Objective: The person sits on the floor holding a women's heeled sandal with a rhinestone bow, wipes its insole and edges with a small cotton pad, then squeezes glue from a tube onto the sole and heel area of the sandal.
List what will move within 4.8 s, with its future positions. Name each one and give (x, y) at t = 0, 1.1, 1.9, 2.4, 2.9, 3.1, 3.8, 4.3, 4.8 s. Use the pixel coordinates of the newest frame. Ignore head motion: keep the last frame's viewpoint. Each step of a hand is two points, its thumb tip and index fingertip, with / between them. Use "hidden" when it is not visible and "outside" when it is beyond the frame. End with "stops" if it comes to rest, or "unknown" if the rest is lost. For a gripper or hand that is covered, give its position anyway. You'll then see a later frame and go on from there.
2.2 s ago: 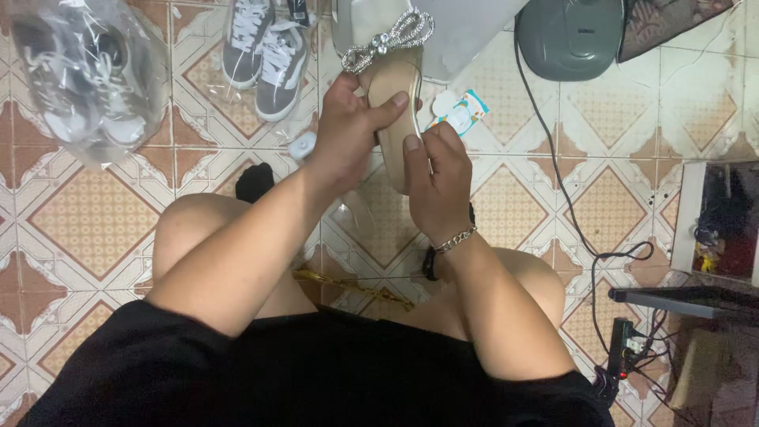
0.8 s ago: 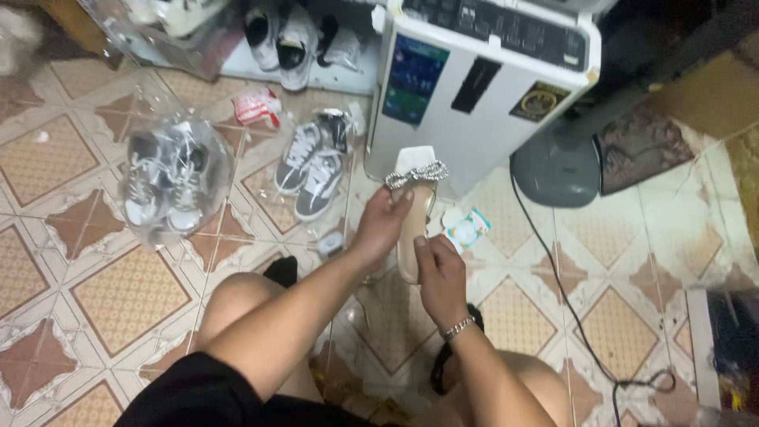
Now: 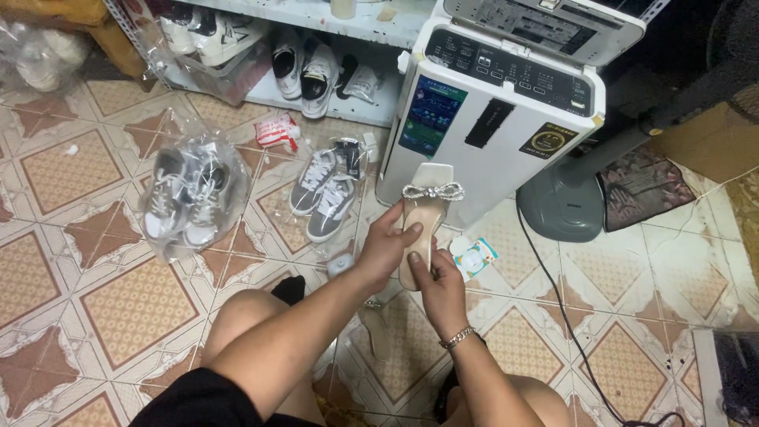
beige heeled sandal with rhinestone bow: (425, 223) (432, 217) (425, 222) (418, 224) (414, 229) (417, 233) (395, 219) (397, 219) (386, 213)
left hand: (421, 227)/(422, 200) (424, 226)/(436, 238) (425, 223)/(430, 228) (420, 217)/(421, 213) (414, 216)/(416, 208) (415, 221)/(419, 210) (387, 211)/(372, 191) (388, 215)/(371, 189) (379, 204)/(379, 195)
right hand: (414, 257)/(415, 264) (426, 252)/(424, 274) (413, 264)/(412, 259) (409, 265)/(411, 280) (411, 267)/(414, 288) (406, 271)/(420, 293) (407, 247)/(397, 243) (415, 247)/(403, 241) (400, 249)/(390, 238)

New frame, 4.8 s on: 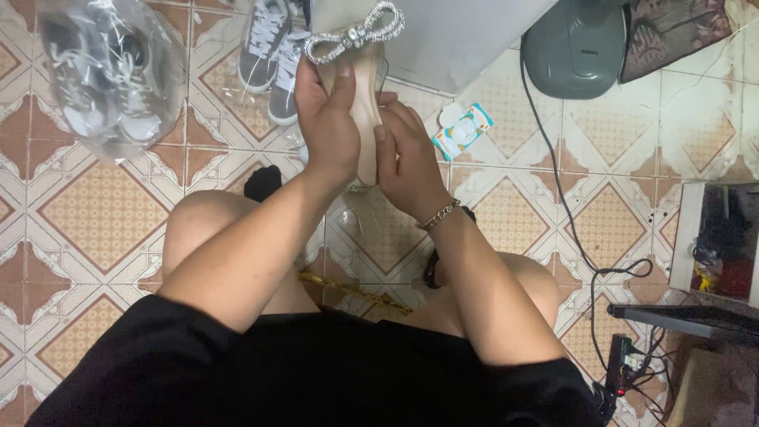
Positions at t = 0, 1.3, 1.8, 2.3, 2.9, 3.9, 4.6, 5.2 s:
beige heeled sandal with rhinestone bow: (358, 77) (355, 64) (355, 70) (371, 80) (349, 74) (382, 50) (457, 22) (510, 14)
left hand: (346, 62)/(345, 48) (340, 49)/(339, 47) (339, 52)/(343, 54) (358, 73)/(347, 42) (334, 56)/(334, 57) (378, 46)/(376, 33) (411, 64)/(409, 31) (398, 117)/(401, 103)
right hand: (379, 128)/(366, 113) (375, 128)/(364, 108) (374, 141)/(366, 113) (379, 121)/(369, 127) (366, 142)/(358, 117) (408, 114)/(398, 132) (455, 100)/(442, 124) (488, 95)/(459, 97)

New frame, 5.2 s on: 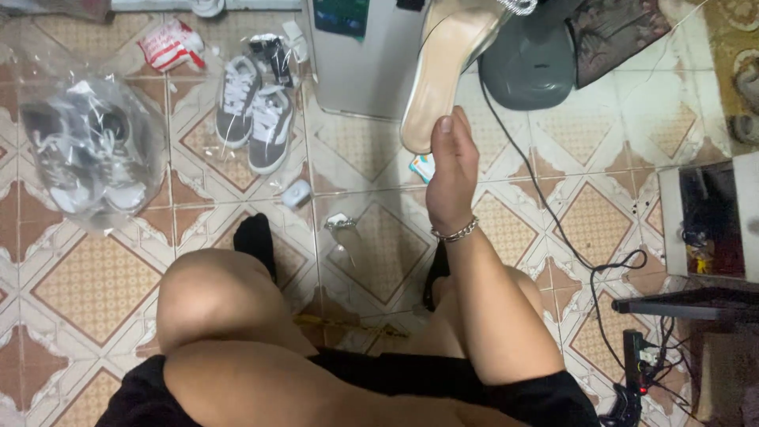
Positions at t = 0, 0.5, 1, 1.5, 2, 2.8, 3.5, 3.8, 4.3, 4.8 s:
beige heeled sandal with rhinestone bow: (453, 45) (468, 38) (437, 55) (316, 80) (296, 91) (275, 104) (281, 110) (300, 116) stops
small white cotton pad: hidden hidden hidden (417, 137) (389, 145) (330, 165) (347, 171) (354, 161) (352, 163) (353, 168)
left hand: (357, 159)/(359, 145) (367, 129)/(360, 111) (382, 109)/(366, 92) (322, 76)/(358, 81) (262, 67)/(310, 77) (236, 132)/(300, 96) (246, 145)/(311, 91) (269, 154)/(331, 105) (267, 154)/(331, 107) (268, 158)/(326, 109)
right hand: (446, 119)/(421, 123) (454, 115)/(429, 118) (451, 123)/(420, 115) (409, 145)/(400, 114) (381, 149)/(398, 134) (333, 166)/(338, 159) (350, 167)/(355, 164) (351, 157)/(362, 155) (347, 159)/(358, 157) (347, 162)/(356, 160)

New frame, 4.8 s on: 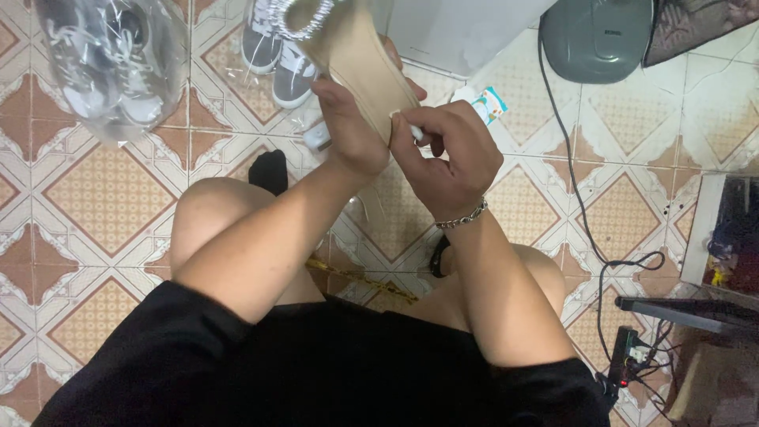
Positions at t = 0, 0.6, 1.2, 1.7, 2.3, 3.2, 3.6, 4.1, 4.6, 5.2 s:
beige heeled sandal with rhinestone bow: (353, 55) (352, 40) (357, 51) (362, 54) (365, 57) (404, 36) (408, 41) (406, 47) (402, 63) (414, 78)
small white cotton pad: (404, 122) (438, 125) (410, 123) (401, 122) (393, 138) hidden hidden hidden hidden hidden
left hand: (310, 93)/(381, 46) (299, 51)/(379, 40) (297, 51)/(375, 45) (306, 55)/(379, 51) (341, 90)/(399, 64) (358, 47)/(424, 64) (405, 54)/(428, 47) (419, 54)/(430, 53) (414, 53)/(414, 49) (422, 60)/(428, 61)
right hand: (397, 114)/(410, 114) (442, 119)/(454, 114) (407, 129)/(426, 119) (405, 125)/(409, 119) (397, 133)/(399, 129) (408, 111)/(433, 59) (429, 101)/(408, 105) (413, 112)/(404, 128) (408, 121)/(404, 149) (404, 127)/(413, 161)

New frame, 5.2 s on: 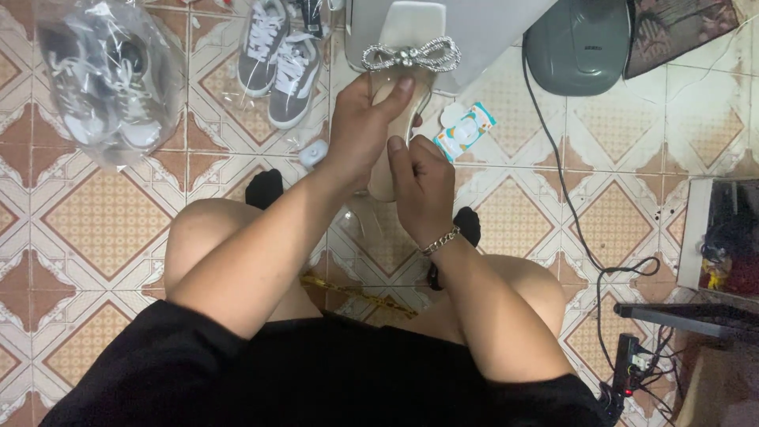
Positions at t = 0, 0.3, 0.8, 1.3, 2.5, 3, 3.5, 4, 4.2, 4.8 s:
beige heeled sandal with rhinestone bow: (401, 97) (392, 98) (398, 98) (405, 88) (402, 84) (413, 159) (406, 194) (391, 197) stops
beige heeled sandal with rhinestone bow: (364, 217) (364, 217) (364, 217) (364, 217) (364, 217) (364, 217) (364, 217) (360, 195) (352, 145) (370, 39)
left hand: (406, 81)/(413, 81) (405, 80)/(403, 77) (382, 77)/(396, 78) (397, 78)/(408, 72) (398, 85)/(414, 88) (381, 88)/(363, 80) (224, 40)/(251, 48) (274, 51)/(277, 47) (296, 58)/(293, 49) (393, 82)/(379, 48)
right hand: (394, 142)/(404, 174) (385, 145)/(401, 174) (392, 142)/(406, 175) (397, 134)/(407, 169) (399, 136)/(402, 146) (415, 183)/(422, 201) (400, 219)/(416, 228) (355, 226)/(376, 219) (358, 189)/(369, 190) (360, 135)/(383, 111)

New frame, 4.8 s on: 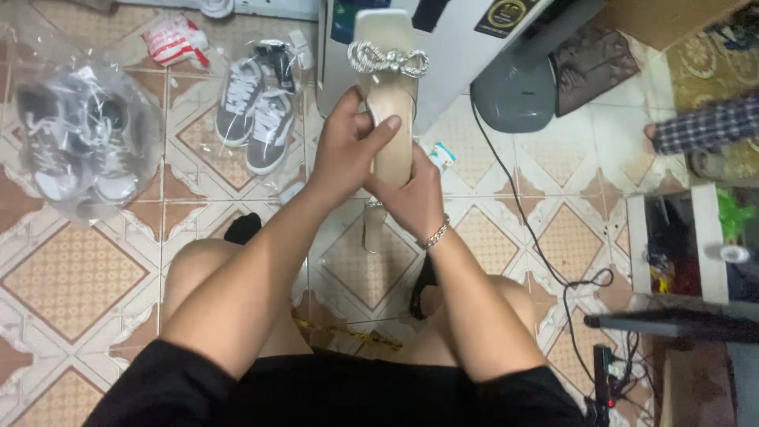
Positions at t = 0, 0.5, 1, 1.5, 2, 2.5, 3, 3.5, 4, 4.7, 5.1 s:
beige heeled sandal with rhinestone bow: (388, 104) (392, 127) (401, 128) (370, 138) (392, 148) (398, 155) (396, 159) (383, 151) stops
small white cotton pad: hidden hidden hidden (454, 151) (402, 139) (422, 146) (441, 153) (460, 160) (424, 157) hidden hidden
left hand: (400, 127)/(385, 94) (399, 108)/(397, 106) (397, 123)/(402, 102) (301, 97)/(382, 79) (337, 107)/(409, 115) (347, 114)/(409, 111) (349, 113)/(409, 116) (319, 105)/(394, 110) (323, 101)/(395, 98) (328, 103)/(396, 115) (335, 104)/(397, 111)
right hand: (367, 174)/(388, 150) (368, 200)/(387, 172) (381, 202)/(398, 172) (447, 158)/(450, 126) (403, 151)/(410, 139) (409, 147)/(416, 143) (401, 156)/(408, 151) (474, 158)/(462, 149) (430, 161)/(438, 156) (420, 168)/(410, 151) (411, 175)/(395, 155)

